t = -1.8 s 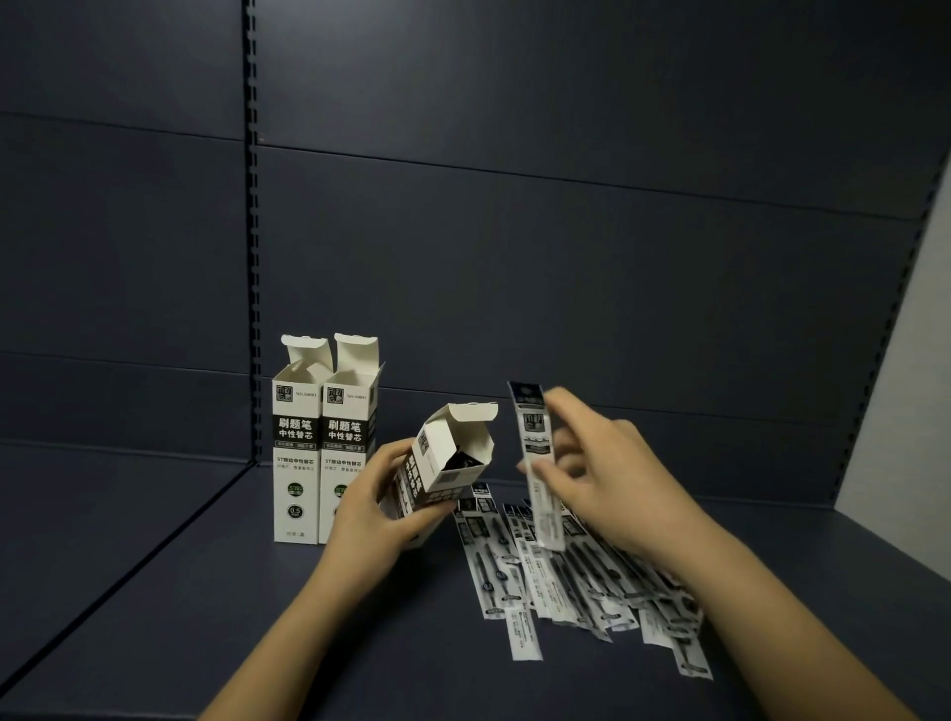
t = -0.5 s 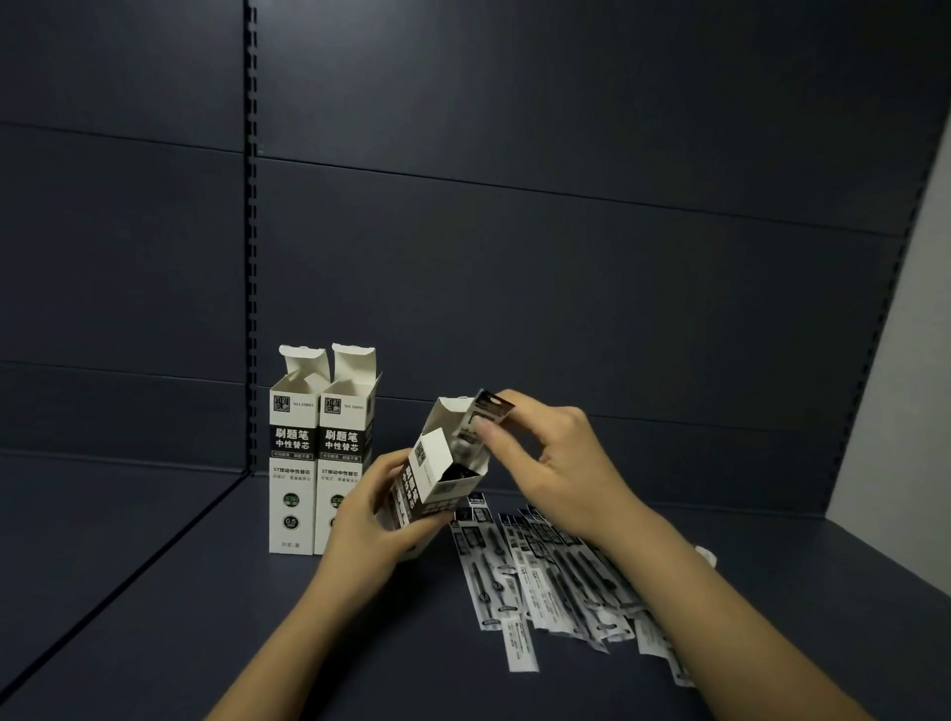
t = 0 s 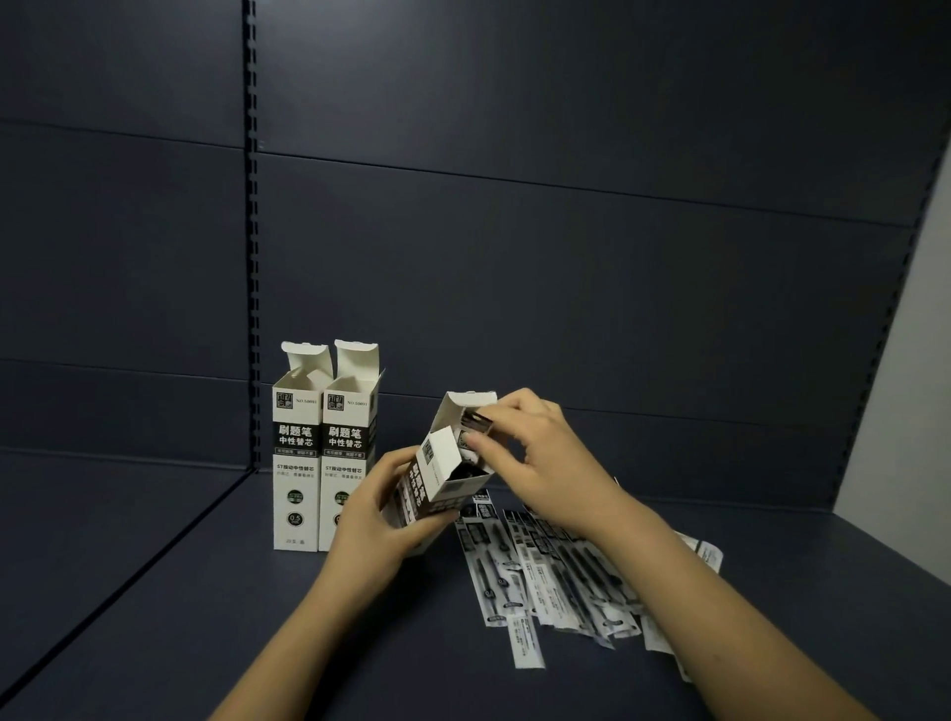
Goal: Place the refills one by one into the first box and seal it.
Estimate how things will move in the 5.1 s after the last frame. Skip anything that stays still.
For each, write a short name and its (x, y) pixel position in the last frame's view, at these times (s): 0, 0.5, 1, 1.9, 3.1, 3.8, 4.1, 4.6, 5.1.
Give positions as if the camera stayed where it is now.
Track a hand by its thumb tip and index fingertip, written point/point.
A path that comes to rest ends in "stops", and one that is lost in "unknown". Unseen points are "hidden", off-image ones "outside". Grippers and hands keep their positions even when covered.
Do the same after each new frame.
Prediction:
packaged pen refill: hidden hidden hidden (497, 524) (533, 403) (479, 441) (478, 441) hidden hidden
right hand: (465, 433)/(456, 428) (467, 460)/(466, 484) (529, 429)/(508, 423) (510, 523)/(514, 529) (499, 426)/(491, 428) (469, 439)/(464, 451) (459, 451)/(456, 455) (459, 471)/(469, 494) (552, 440)/(523, 428)

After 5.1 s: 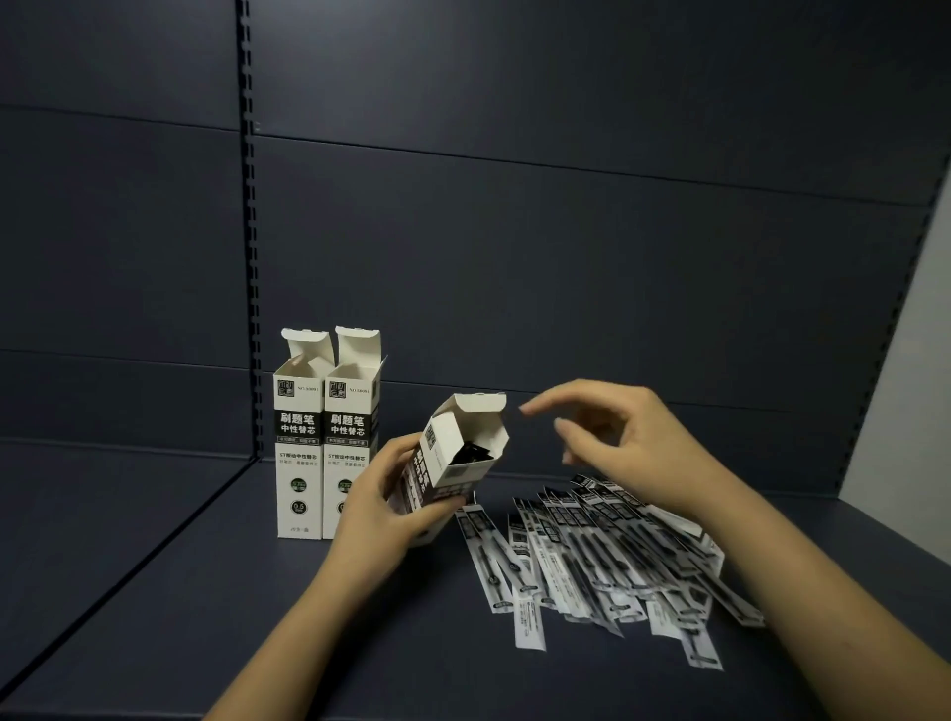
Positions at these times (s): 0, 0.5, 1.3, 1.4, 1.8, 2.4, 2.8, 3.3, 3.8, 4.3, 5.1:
packaged pen refill: hidden hidden (591, 478) (580, 476) (536, 408) (518, 380) (498, 396) (477, 427) (474, 437) hidden hidden
right hand: (558, 425)/(528, 413) (609, 532)/(634, 537) (626, 502)/(615, 502) (602, 498)/(592, 497) (510, 443)/(495, 433) (500, 387)/(482, 410) (486, 403)/(481, 418) (472, 422)/(485, 466) (462, 413)/(464, 433) (456, 438)/(459, 475) (597, 549)/(611, 540)

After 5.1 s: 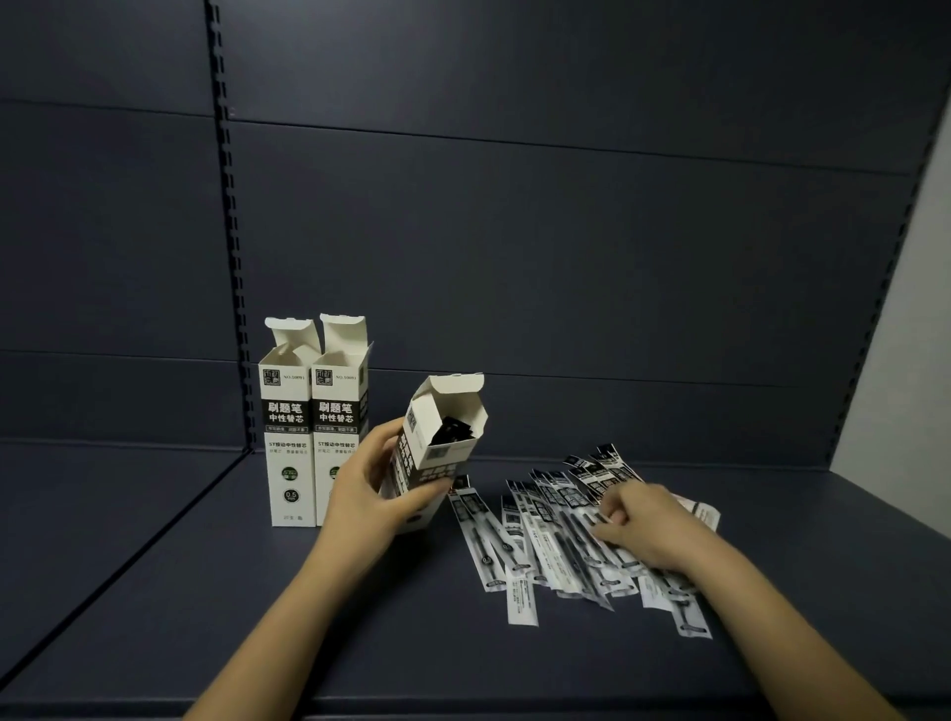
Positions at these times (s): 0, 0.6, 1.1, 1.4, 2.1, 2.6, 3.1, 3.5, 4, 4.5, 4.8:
packaged pen refill: hidden (574, 465) (520, 458) (542, 373) (501, 374) (479, 398) (473, 401) (456, 420) hidden hidden hidden
right hand: (590, 527)/(603, 518) (574, 492)/(576, 501) (514, 494)/(507, 487) (501, 415)/(493, 402) (478, 391)/(469, 385) (472, 388)/(485, 443) (458, 402)/(453, 395) (441, 432)/(425, 428) (440, 456)/(437, 430) (580, 433)/(557, 429) (604, 503)/(608, 506)

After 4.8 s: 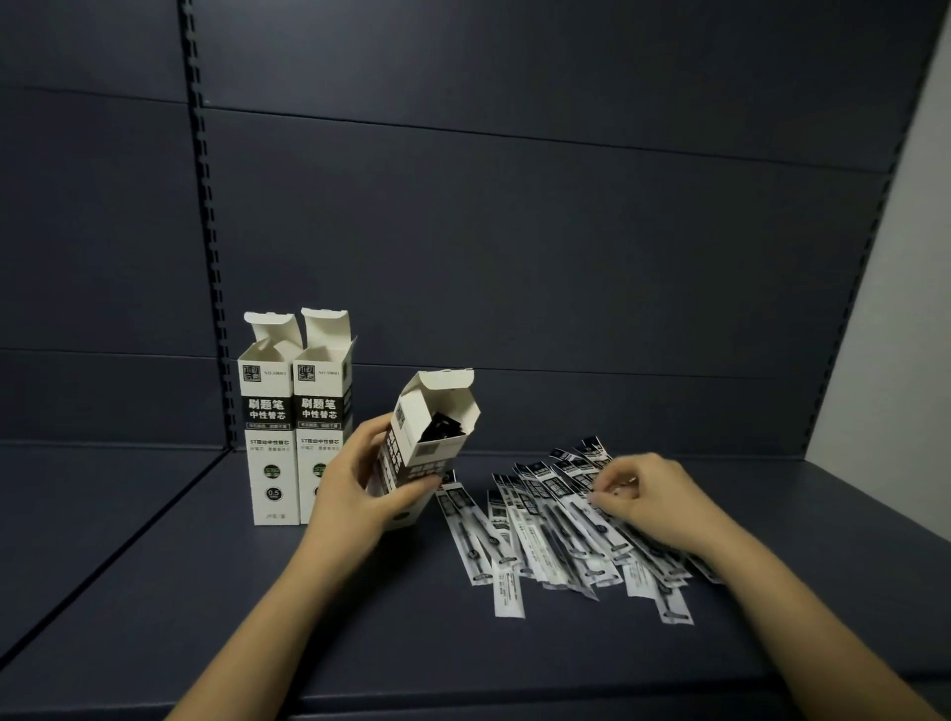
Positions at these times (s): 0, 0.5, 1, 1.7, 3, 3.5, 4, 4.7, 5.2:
packaged pen refill: hidden (578, 464) (524, 385) (489, 362) hidden hidden hidden hidden hidden
packaged pen refill: hidden hidden hidden hidden hidden hidden hidden (574, 494) (542, 419)
right hand: (588, 495)/(592, 498) (601, 497)/(589, 466) (511, 406)/(507, 405) (445, 388)/(450, 369) (426, 397)/(470, 450) (448, 409)/(453, 452) (575, 477)/(576, 484) (590, 501)/(585, 494) (537, 432)/(540, 435)

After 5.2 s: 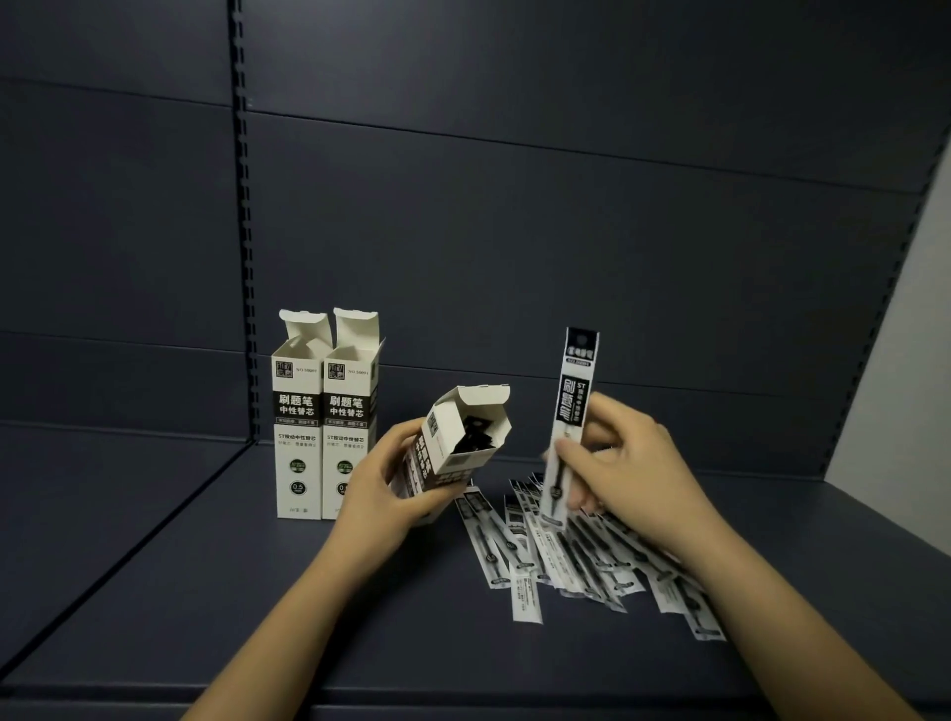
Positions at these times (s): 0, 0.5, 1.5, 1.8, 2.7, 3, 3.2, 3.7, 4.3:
packaged pen refill: (568, 427) (597, 346) (520, 409) (500, 415) hidden hidden hidden hidden hidden
right hand: (563, 440)/(565, 443) (569, 347)/(545, 360) (491, 421)/(492, 415) (494, 402)/(491, 430) (457, 437)/(458, 464) (459, 437)/(466, 449) (483, 449)/(454, 412) (585, 485)/(577, 474) (605, 521)/(598, 495)

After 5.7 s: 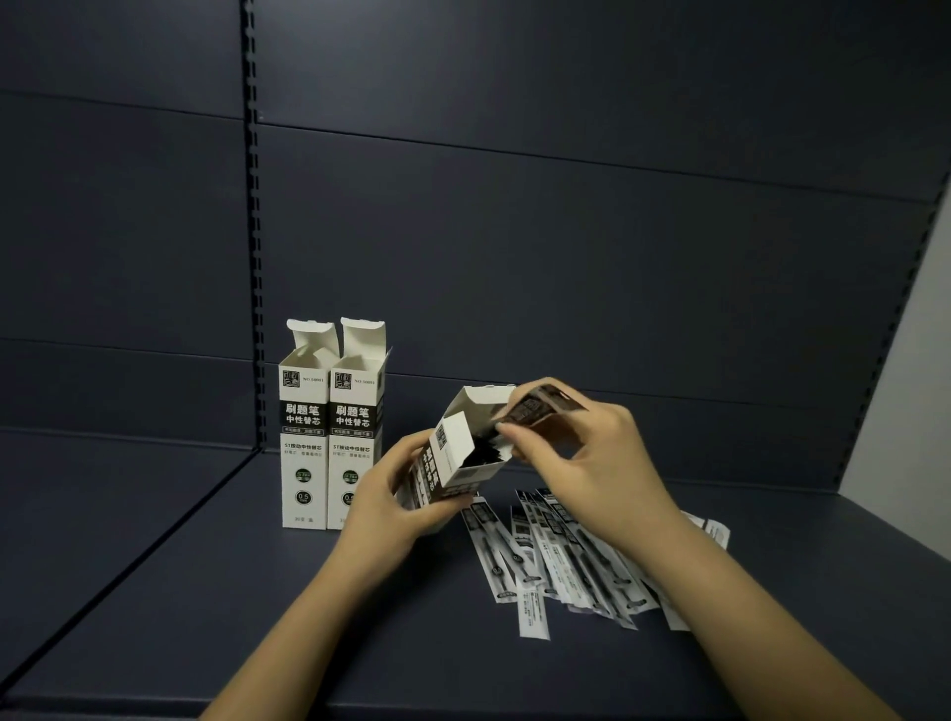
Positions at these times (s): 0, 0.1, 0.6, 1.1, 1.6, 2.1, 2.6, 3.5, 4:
white and black refill box: (453, 462) (452, 462) (453, 462) (453, 461) (446, 464) (485, 483) (563, 505) (687, 581) (711, 585)
packaged pen refill: (523, 412) (521, 412) (496, 423) (480, 424) hidden hidden hidden hidden hidden
left hand: (468, 505)/(454, 435) (469, 505)/(455, 435) (468, 504)/(452, 433) (468, 504)/(454, 434) (467, 506)/(453, 434) (502, 503)/(471, 394) (585, 514)/(565, 402) (721, 571)/(667, 434) (728, 567)/(665, 439)
right hand: (503, 423)/(502, 422) (502, 421)/(501, 428) (496, 413)/(492, 430) (479, 424)/(484, 426) (479, 449)/(489, 474) (547, 433)/(541, 393) (628, 420)/(597, 413) (704, 369)/(675, 368) (728, 434)/(698, 426)

